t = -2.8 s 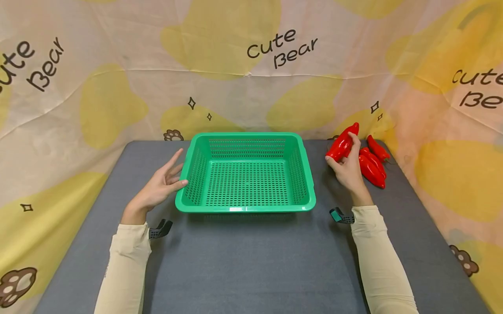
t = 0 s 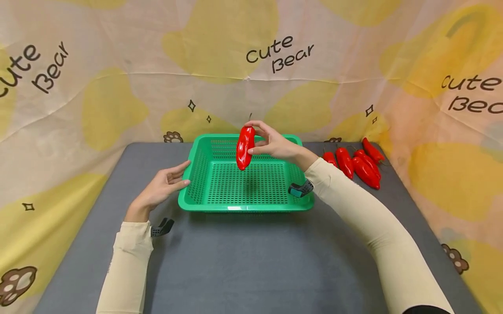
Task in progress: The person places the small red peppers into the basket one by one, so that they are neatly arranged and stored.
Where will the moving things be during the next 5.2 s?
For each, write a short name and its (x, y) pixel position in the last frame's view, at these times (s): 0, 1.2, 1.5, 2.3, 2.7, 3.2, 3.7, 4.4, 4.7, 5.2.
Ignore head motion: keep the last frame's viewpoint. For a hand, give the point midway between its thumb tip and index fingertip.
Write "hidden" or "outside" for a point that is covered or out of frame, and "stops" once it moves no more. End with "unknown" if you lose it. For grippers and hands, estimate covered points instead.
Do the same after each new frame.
small red pepper: (245, 147) (225, 170) (220, 174) (214, 184) (212, 184) stops
right hand: (244, 138) (220, 159) (215, 163) (208, 173) (208, 174) (207, 174) (207, 172) (206, 175) (206, 174) (212, 163)

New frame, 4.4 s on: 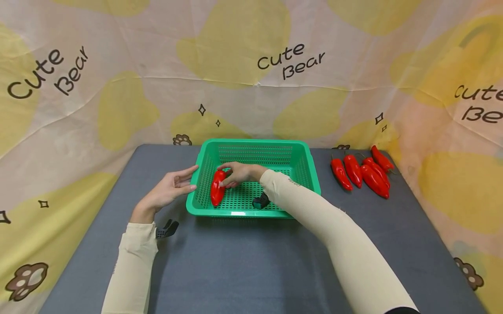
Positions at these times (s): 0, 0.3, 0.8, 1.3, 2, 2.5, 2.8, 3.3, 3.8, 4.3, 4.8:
right hand: (215, 177) (214, 177) (221, 166) (234, 153) (262, 148) (287, 145) (308, 146) (327, 150) (349, 153) (344, 158) (339, 165)

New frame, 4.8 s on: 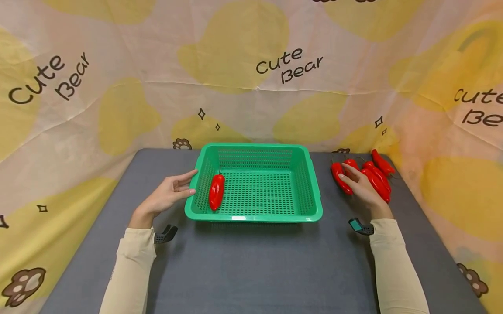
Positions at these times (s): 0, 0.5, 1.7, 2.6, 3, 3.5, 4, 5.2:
small red pepper: (340, 178) (336, 182) (344, 178) (342, 163) (329, 156) (299, 147) (269, 151) (237, 181)
right hand: (339, 169) (335, 177) (338, 170) (338, 158) (327, 150) (298, 142) (268, 145) (232, 177)

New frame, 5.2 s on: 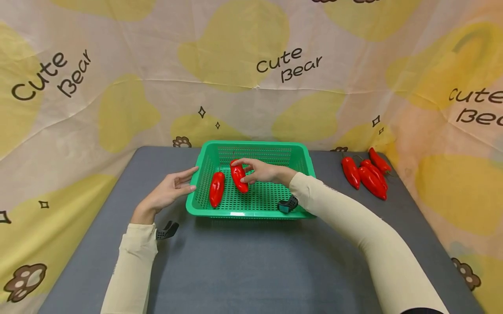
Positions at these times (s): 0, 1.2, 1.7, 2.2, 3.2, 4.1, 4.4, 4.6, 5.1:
small red pepper: (239, 176) (231, 184) (230, 191) stops
right hand: (233, 174) (225, 178) (228, 184) (230, 183) (229, 182) (234, 173) (240, 158) (246, 150) (276, 143)

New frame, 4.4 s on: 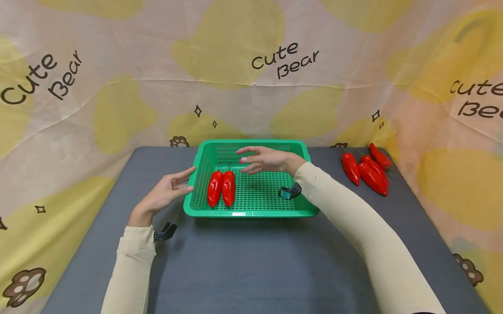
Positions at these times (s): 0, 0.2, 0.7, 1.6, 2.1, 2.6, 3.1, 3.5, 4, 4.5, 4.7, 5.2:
small red pepper: (351, 168) (351, 168) (351, 168) (351, 168) (351, 168) (351, 168) (351, 168) (351, 168) (343, 167) (344, 165) (345, 167) (340, 171)
right hand: (237, 157) (244, 149) (273, 141) (318, 153) (332, 151) (352, 151) (353, 155) (352, 160) (345, 168) (345, 170) (345, 169) (337, 170)

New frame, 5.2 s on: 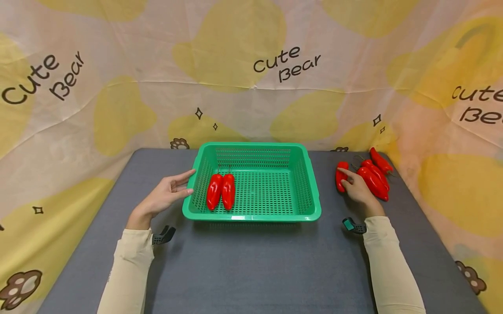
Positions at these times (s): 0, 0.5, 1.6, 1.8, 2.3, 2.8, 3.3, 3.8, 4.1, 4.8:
small red pepper: (342, 176) (342, 178) (349, 168) (348, 157) (308, 131) (260, 140) (247, 154) (247, 164) (246, 170) (241, 182)
right hand: (337, 174) (335, 176) (346, 162) (345, 151) (307, 124) (258, 132) (245, 146) (244, 157) (241, 164) (237, 176)

